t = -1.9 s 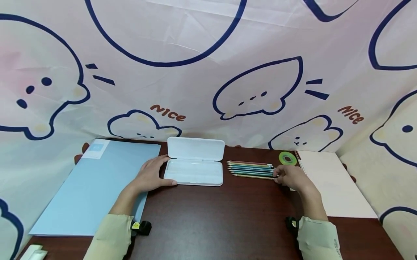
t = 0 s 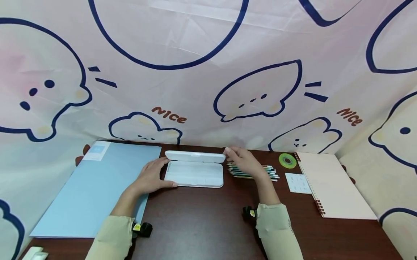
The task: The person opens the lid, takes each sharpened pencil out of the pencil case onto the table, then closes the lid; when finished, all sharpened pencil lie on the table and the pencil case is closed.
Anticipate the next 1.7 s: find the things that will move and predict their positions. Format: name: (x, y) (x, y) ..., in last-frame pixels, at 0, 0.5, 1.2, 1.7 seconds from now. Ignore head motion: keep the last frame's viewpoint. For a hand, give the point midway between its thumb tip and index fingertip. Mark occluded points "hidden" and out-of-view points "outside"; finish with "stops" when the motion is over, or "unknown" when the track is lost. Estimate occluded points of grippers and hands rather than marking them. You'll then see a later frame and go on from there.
right hand: (219, 152) (209, 171) stops

